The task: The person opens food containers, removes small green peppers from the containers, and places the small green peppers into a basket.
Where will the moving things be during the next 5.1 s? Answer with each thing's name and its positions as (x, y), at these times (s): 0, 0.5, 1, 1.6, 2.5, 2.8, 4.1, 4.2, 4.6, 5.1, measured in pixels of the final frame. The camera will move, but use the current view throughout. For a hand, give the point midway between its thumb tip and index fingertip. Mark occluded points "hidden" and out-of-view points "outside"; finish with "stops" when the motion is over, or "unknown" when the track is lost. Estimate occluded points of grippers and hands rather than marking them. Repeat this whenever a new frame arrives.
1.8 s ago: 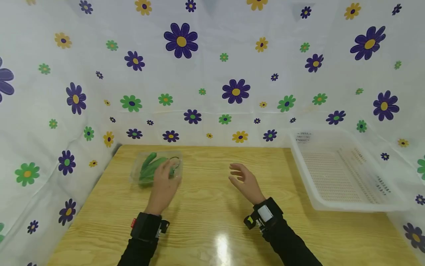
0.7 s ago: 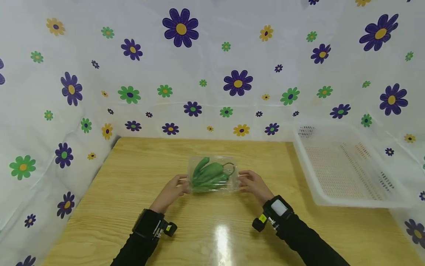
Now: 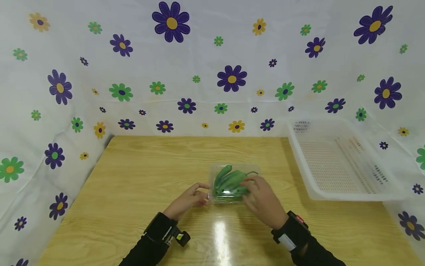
clear plastic clamshell container: (234, 184) (237, 184) (237, 183) (236, 184) (235, 184) (236, 184) (232, 184) (229, 183) (225, 180) (225, 179)
large long green pepper: (232, 181) (232, 181) (232, 181) (232, 181) (232, 181) (232, 181) (226, 183) (226, 181) (222, 178) (223, 177)
medium slender green pepper: (222, 174) (222, 174) (222, 174) (222, 174) (222, 174) (222, 174) (217, 175) (215, 174) (212, 171) (212, 169)
left hand: (202, 187) (206, 197) (208, 197) (208, 200) (207, 201) (207, 200) (205, 200) (204, 199) (200, 194) (201, 193)
right hand: (234, 185) (205, 197) (205, 197) (207, 196) (208, 196) (209, 196) (227, 188) (232, 187) (233, 186) (231, 182)

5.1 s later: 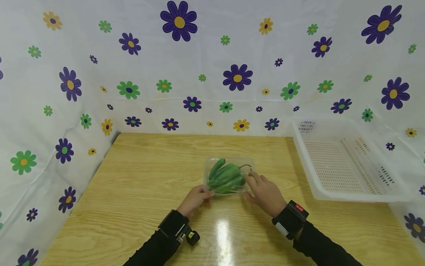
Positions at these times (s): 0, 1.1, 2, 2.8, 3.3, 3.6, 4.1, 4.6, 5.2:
large long green pepper: (227, 175) (229, 176) (228, 190) (228, 190) (226, 192) (226, 192) (224, 193) (226, 187) (245, 166)
medium slender green pepper: (216, 167) (216, 169) (219, 181) stops
left hand: (205, 190) (207, 193) (206, 207) (202, 192) (208, 206) stops
right hand: (235, 180) (242, 167) (243, 149) (222, 184) (220, 187) (218, 188) (217, 189) (223, 183) (242, 165)

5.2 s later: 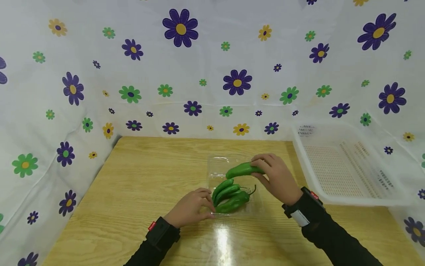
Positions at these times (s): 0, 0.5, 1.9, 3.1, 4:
large long green pepper: (245, 169) (302, 133) (321, 163) (322, 167) (324, 169)
right hand: (243, 168) (296, 133) (309, 160) (305, 164) (236, 183)

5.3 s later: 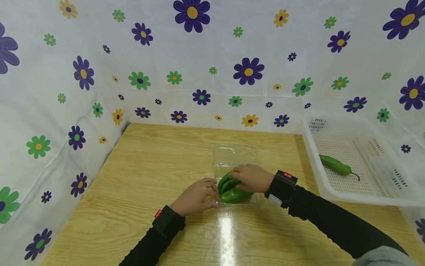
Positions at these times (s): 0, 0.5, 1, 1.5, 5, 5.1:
medium slender green pepper: (224, 179) (223, 181) (224, 181) (227, 182) (331, 157) (331, 157)
right hand: (225, 181) (220, 178) (221, 177) (224, 177) (320, 149) (317, 143)

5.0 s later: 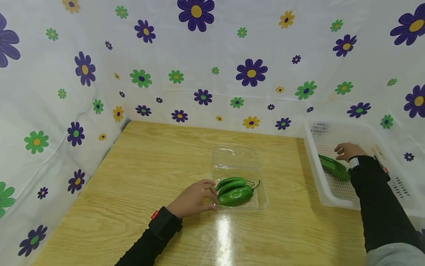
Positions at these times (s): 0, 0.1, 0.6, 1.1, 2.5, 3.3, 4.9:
thin curved green pepper: (230, 180) (230, 180) (230, 180) (224, 184) (223, 185) (260, 147) hidden
right hand: (322, 154) (319, 147) (260, 154) (222, 179) (222, 180) (254, 147) unknown

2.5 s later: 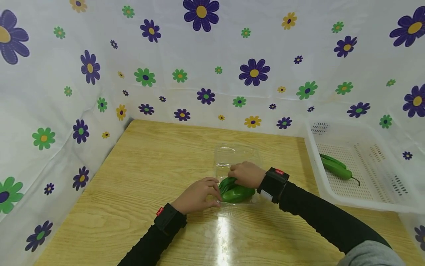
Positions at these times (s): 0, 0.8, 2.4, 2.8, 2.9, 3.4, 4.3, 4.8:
thin curved green pepper: (227, 182) (264, 144) hidden hidden hidden (355, 169) stops
right hand: (225, 178) (257, 145) unknown

